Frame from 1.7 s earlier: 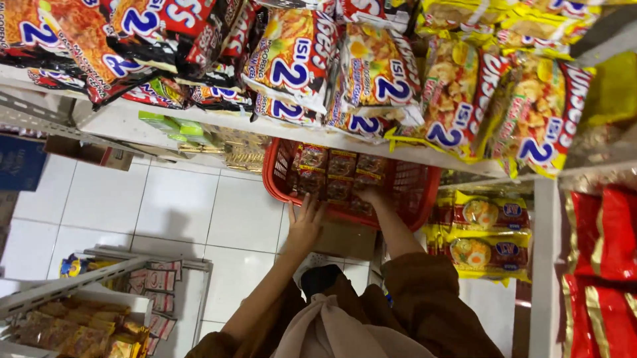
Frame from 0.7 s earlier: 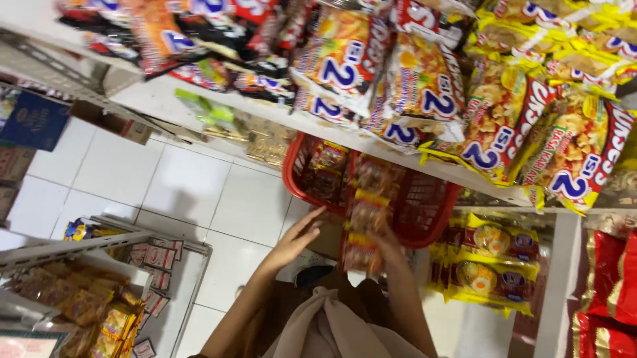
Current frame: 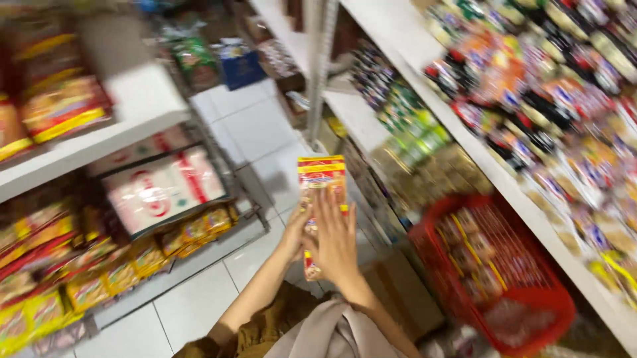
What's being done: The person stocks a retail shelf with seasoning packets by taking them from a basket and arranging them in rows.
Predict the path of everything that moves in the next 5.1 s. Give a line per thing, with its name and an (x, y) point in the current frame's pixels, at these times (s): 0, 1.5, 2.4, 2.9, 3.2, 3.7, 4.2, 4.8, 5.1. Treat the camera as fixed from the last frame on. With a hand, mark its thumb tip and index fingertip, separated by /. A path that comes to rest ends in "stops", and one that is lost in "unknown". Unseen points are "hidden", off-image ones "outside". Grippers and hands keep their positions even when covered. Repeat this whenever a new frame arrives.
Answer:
strip of Sedaap seasoning packets: (323, 211) (57, 79) (51, 90) stops
left hand: (311, 206)/(314, 192) (106, 160)/(61, 137) (93, 195)/(69, 175) (293, 263)/(302, 251) (368, 259)/(379, 252) (407, 257)/(429, 239) (400, 256)/(424, 239) (419, 252)/(423, 233) (436, 218)/(456, 221)
right hand: (300, 236)/(317, 198) (93, 84)/(110, 70) (185, 192)/(182, 173) (359, 263)/(367, 251) (408, 282)/(413, 273) (444, 242)/(443, 243) (438, 231)/(437, 242) (458, 245)/(449, 245) (430, 259)/(436, 247)

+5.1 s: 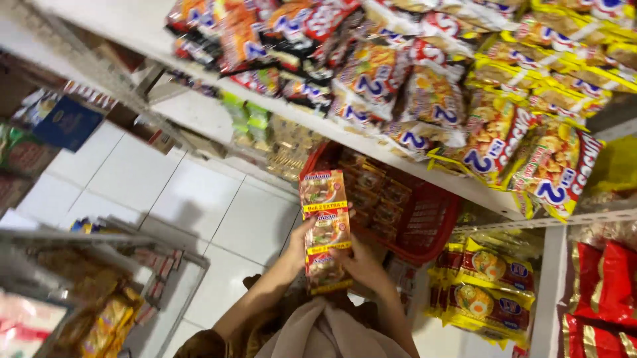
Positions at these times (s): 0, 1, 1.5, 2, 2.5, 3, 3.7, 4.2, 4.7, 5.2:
strip of Sedaap seasoning packets: (325, 231) outside outside outside outside outside hidden hidden hidden hidden
left hand: (313, 217)/(340, 203) outside outside outside outside outside (229, 343)/(240, 328) (312, 297)/(325, 286) (331, 201)/(342, 185) (338, 191)/(347, 187)
right hand: (334, 254)/(338, 235) outside outside outside outside outside (254, 334)/(252, 318) (330, 302)/(333, 288) (360, 207)/(363, 199) (334, 182)/(336, 181)

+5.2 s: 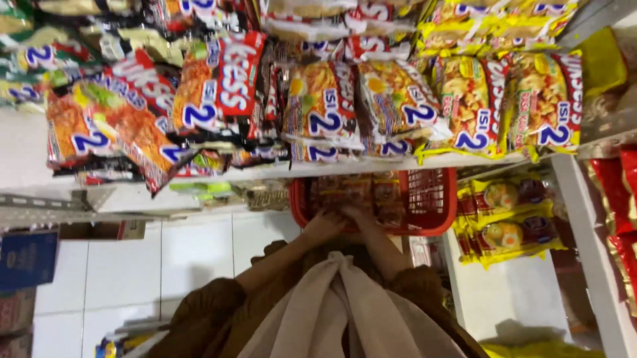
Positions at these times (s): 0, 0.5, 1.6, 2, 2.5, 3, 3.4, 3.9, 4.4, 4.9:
strip of Sedaap seasoning packets: (326, 194) (323, 200) (330, 191) (324, 197) (341, 201) (362, 243) (379, 286) outside outside outside
left hand: (341, 227)/(348, 219) (344, 231)/(347, 226) (348, 233)/(355, 225) (347, 235)/(358, 224) (342, 241)/(343, 232) (339, 214)/(360, 211) (359, 266)/(383, 254) outside/(323, 336) outside outside
right hand: (331, 215)/(331, 211) (331, 208)/(332, 205) (324, 208)/(324, 206) (327, 207)/(328, 206) (354, 187)/(346, 187) (380, 262)/(381, 232) (428, 276)/(441, 247) outside outside outside

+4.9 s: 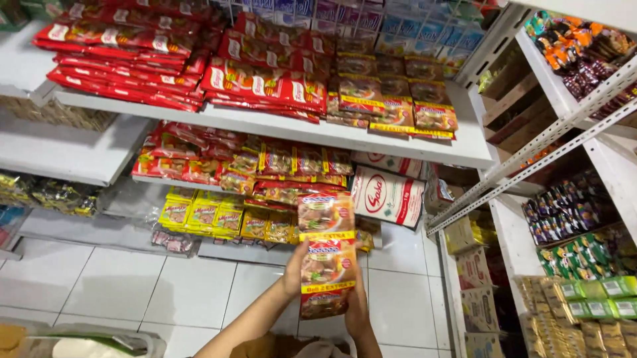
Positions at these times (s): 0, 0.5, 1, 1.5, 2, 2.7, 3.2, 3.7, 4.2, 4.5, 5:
strip of Sedaap seasoning packets: (326, 259) (436, 162) (398, 83) (394, 74) (394, 66) stops
left hand: (307, 239)/(337, 242) (376, 175)/(386, 133) (351, 124)/(351, 101) (347, 124)/(346, 102) (332, 168)/(336, 153) (402, 314)/(407, 309) outside (546, 355)/(574, 355) outside (544, 357)/outside outside
right hand: (354, 280)/(352, 262) (422, 202)/(431, 182) (389, 128)/(405, 105) (386, 113)/(398, 96) (397, 124)/(395, 122) (454, 326)/(462, 318) outside outside (546, 354)/(535, 352) (551, 357)/(539, 353) outside/(545, 357)

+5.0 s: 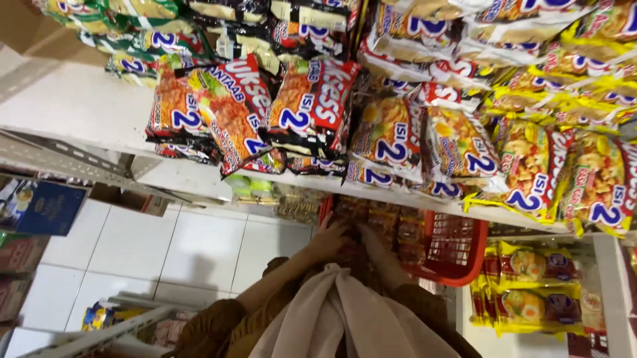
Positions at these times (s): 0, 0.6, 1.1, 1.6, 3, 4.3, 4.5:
strip of Sedaap seasoning packets: (376, 223) (367, 216) (358, 248) (357, 333) outside outside outside
left hand: (349, 250)/(353, 240) (335, 212)/(336, 203) (345, 240)/(365, 239) (334, 325)/(364, 304) outside outside outside
right hand: (354, 224)/(348, 225) (382, 211)/(383, 202) (373, 268)/(375, 254) (338, 343)/(326, 319) outside outside outside/(305, 350)

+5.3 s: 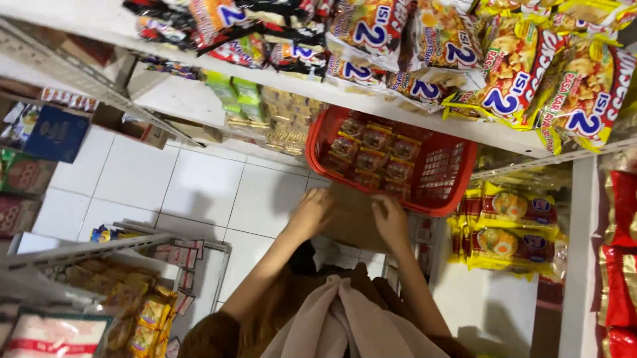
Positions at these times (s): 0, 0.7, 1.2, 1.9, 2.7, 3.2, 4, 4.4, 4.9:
strip of Sedaap seasoning packets: (371, 159) (374, 146) (367, 139) (354, 192) (235, 329) outside outside outside outside
left hand: (329, 217)/(332, 199) (345, 175)/(342, 168) (341, 172)/(344, 164) (331, 176)/(363, 174) (202, 331)/(222, 292) outside outside outside outside
right hand: (375, 204)/(374, 195) (365, 149)/(364, 150) (366, 144)/(366, 144) (367, 211)/(365, 205) (294, 337)/(272, 332) outside outside outside outside

